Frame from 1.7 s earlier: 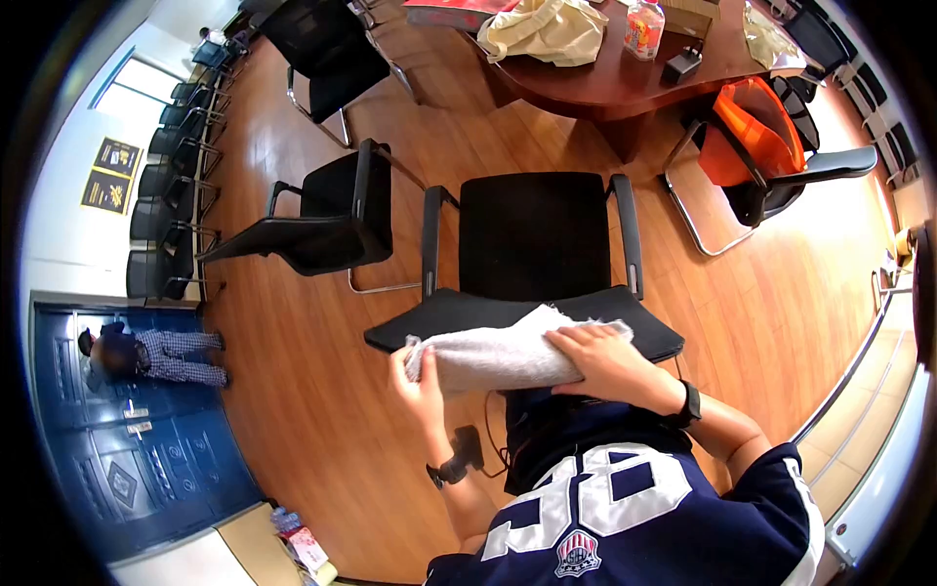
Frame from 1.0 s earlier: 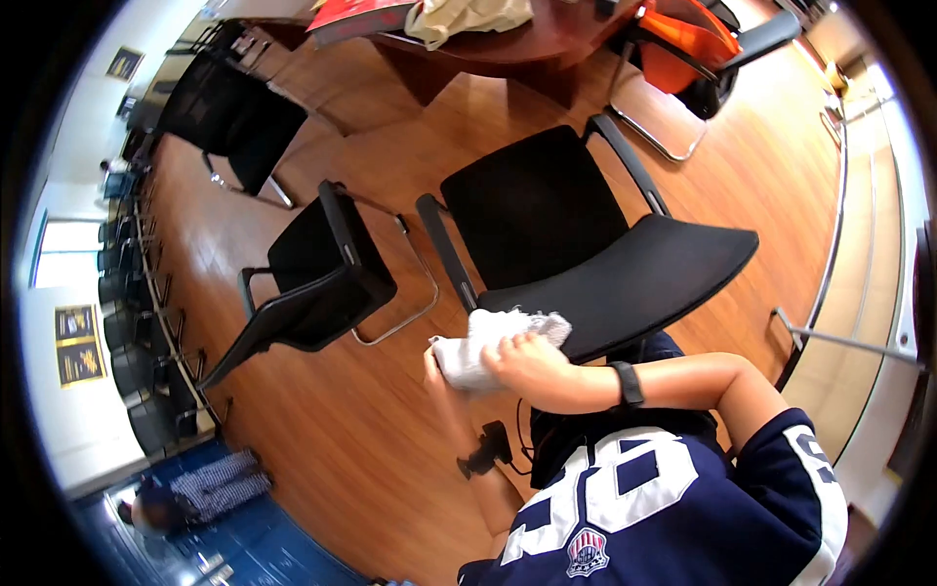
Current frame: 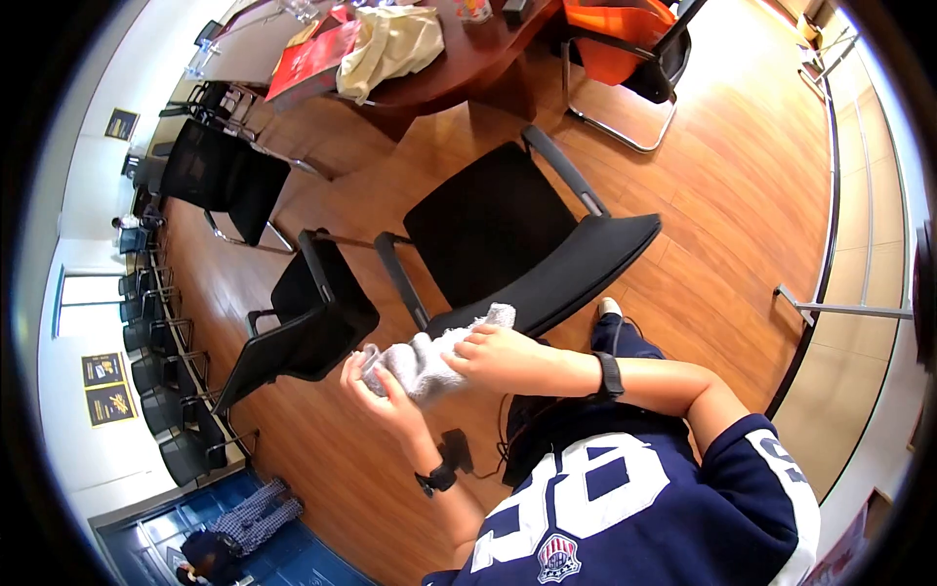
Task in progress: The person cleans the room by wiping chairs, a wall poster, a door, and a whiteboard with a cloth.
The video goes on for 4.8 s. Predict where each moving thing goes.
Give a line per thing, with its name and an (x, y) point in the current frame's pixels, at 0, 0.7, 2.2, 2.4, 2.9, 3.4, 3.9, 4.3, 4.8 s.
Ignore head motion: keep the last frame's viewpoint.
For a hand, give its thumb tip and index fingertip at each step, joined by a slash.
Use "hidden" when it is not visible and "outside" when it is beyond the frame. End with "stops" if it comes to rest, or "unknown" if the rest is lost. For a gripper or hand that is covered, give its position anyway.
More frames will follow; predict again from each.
light grey cleaning cloth: (432, 362) (601, 270) (459, 344) (414, 368) (393, 386) (330, 414) (210, 386) (223, 396) (213, 403)
left hand: (372, 367)/(362, 359) (650, 224)/(642, 215) (470, 371)/(457, 351) (428, 384)/(414, 368) (387, 389)/(373, 374) (331, 422)/(335, 417) (236, 420)/(233, 417) (259, 424)/(259, 421) (218, 416)/(201, 403)
right hand: (470, 369)/(453, 356) (686, 229)/(665, 201) (501, 367)/(459, 321) (443, 369)/(411, 341) (410, 390)/(377, 365) (337, 410)/(310, 400) (228, 395)/(204, 381) (231, 403)/(214, 390) (222, 412)/(211, 401)

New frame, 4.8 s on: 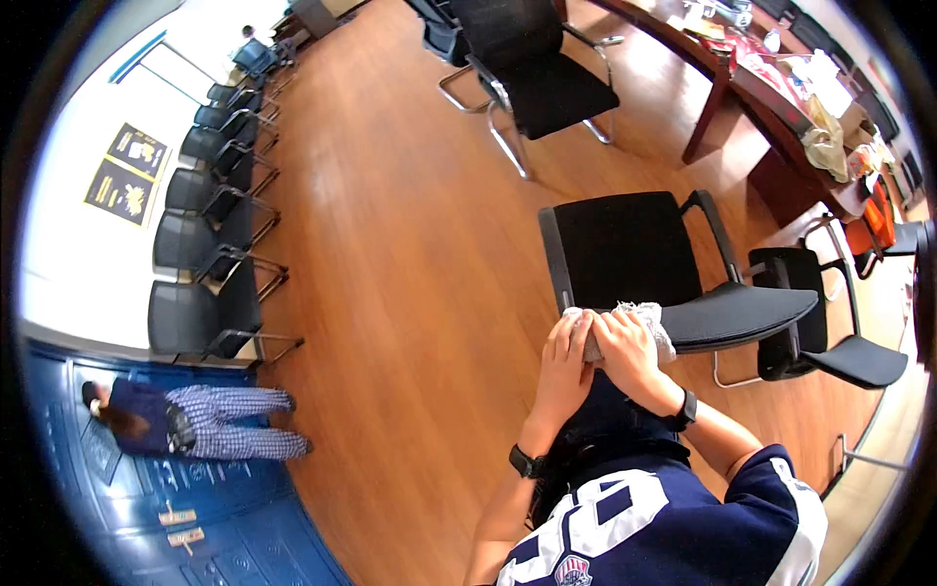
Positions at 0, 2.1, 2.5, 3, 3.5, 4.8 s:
light grey cleaning cloth: (615, 330) hidden hidden hidden outside outside

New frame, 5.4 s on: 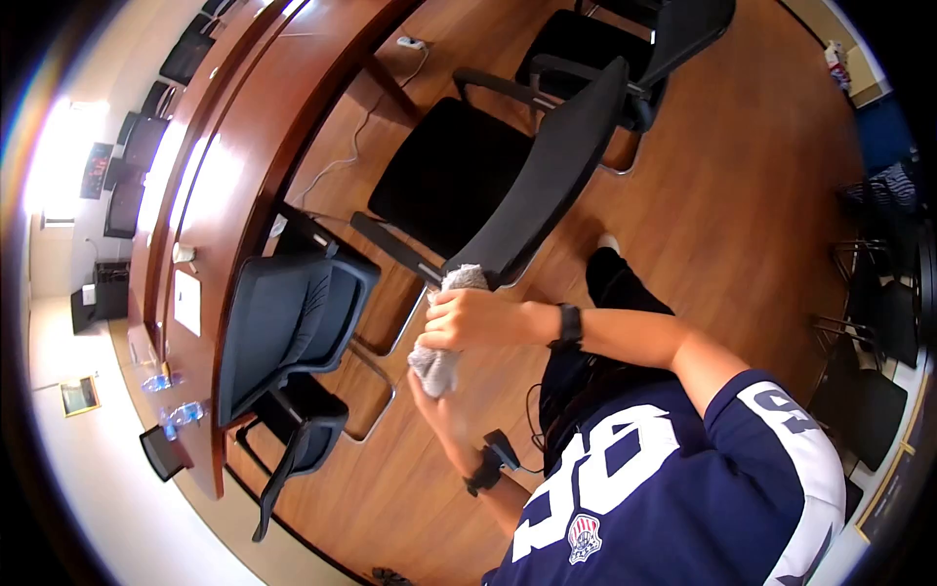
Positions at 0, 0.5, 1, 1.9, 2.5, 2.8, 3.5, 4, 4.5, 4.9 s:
light grey cleaning cloth: (445, 331) (549, 188) (626, 86) (633, 107) (471, 329) (451, 287) (553, 211) (590, 134) (638, 91) (631, 80)
left hand: (445, 374)/(420, 350) (540, 275)/(498, 238) (647, 127)/(614, 89) (620, 110)/(616, 75) (436, 340)/(449, 301) (395, 300)/(356, 259) (563, 223)/(554, 174) (609, 153)/(594, 114) (629, 67)/(613, 46) (627, 52)/(615, 43)
right hand: (442, 341)/(434, 337) (566, 188)/(541, 143) (643, 105)/(635, 66) (636, 118)/(630, 96) (500, 353)/(483, 320) (497, 342)/(495, 299) (560, 234)/(550, 194) (601, 179)/(598, 131) (634, 106)/(649, 59) (637, 82)/(649, 47)

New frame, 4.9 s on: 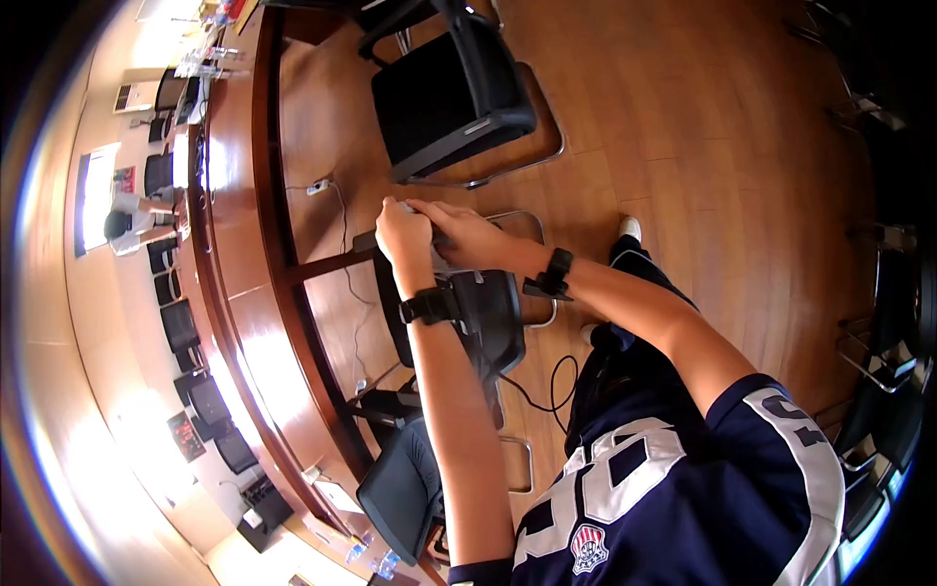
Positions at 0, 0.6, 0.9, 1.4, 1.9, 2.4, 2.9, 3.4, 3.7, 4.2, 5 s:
light grey cleaning cloth: (436, 242) (458, 345) (470, 415) (471, 447) (474, 456) (479, 468) (465, 416) (452, 280) (490, 58) outside outside
left hand: (409, 207)/(394, 201) (449, 298)/(399, 280) (485, 399)/(437, 387) (486, 466)/(464, 457) (500, 501)/(481, 495) (493, 458)/(457, 452) (478, 404)/(447, 390) (470, 286)/(425, 253) (507, 79)/(453, 60) outside outside
right hand: (440, 245)/(411, 200) (448, 328)/(408, 306) (484, 416)/(425, 422) (478, 479)/(450, 478) (494, 508)/(478, 512) (488, 458)/(474, 465) (469, 401)/(455, 401) (465, 250)/(450, 241) (491, 9)/outside outside outside

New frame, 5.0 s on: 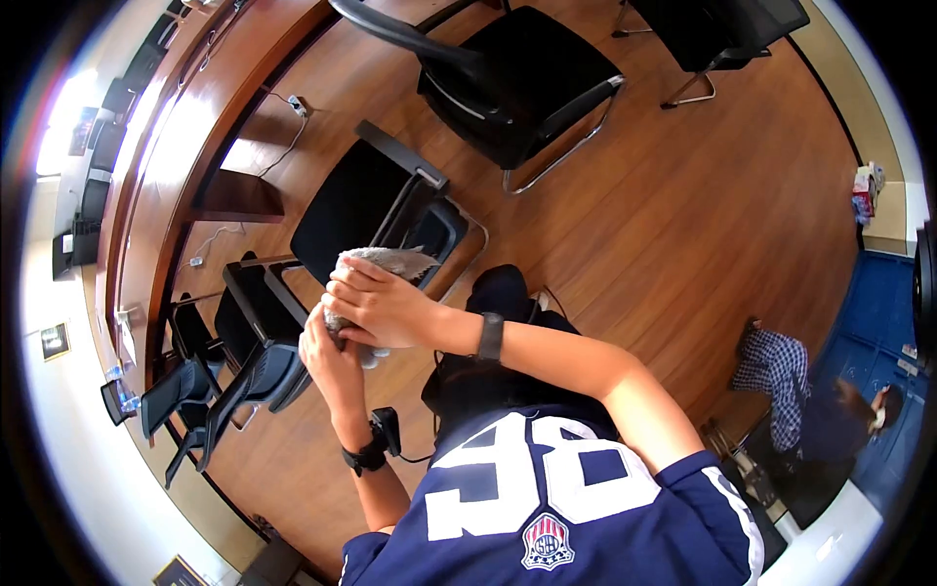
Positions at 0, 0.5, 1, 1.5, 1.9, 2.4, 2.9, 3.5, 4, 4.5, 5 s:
light grey cleaning cloth: (370, 290) (502, 157) (749, 92) (793, 91) (804, 77) (839, 68) hidden hidden hidden hidden hidden
left hand: (348, 330)/(324, 305) (494, 150)/(483, 130) (738, 94)/(747, 85) (790, 91)/(793, 84) (801, 73)/(803, 70) (835, 66)/(839, 65) unknown
right hand: (342, 332)/(329, 300) (497, 153)/(490, 127) (760, 111)/(765, 99) unknown

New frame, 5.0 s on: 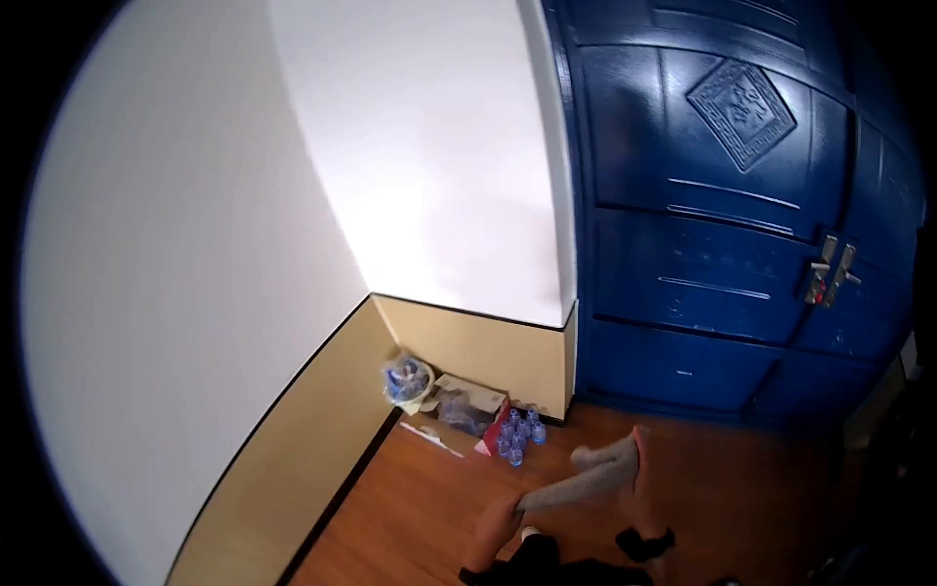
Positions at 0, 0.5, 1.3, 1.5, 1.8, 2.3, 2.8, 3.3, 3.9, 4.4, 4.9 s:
light grey cleaning cloth: (590, 476) (566, 352) (746, 221) (755, 221) (754, 228) (839, 238) (865, 260) (881, 270) (874, 266) (818, 321) hidden
left hand: (525, 510)/(526, 494) (525, 412)/(527, 397) (723, 228)/(730, 218) (739, 230)/(742, 220) (739, 235)/(742, 225) (825, 254)/(828, 247) (865, 276)/(867, 265) (888, 280)/(888, 267) (882, 277)/(881, 264) (823, 338)/(810, 332) (729, 523)/(714, 521)
right hand: (611, 464)/(623, 434) (587, 325)/(601, 304) (754, 241)/(769, 225) (758, 235)/(768, 223) (759, 242)/(766, 228) (842, 247)/(851, 234) (867, 270)/(867, 255) (886, 280)/(886, 274) (880, 270)/(878, 267) (832, 316)/(831, 319) (726, 441)/(731, 449)

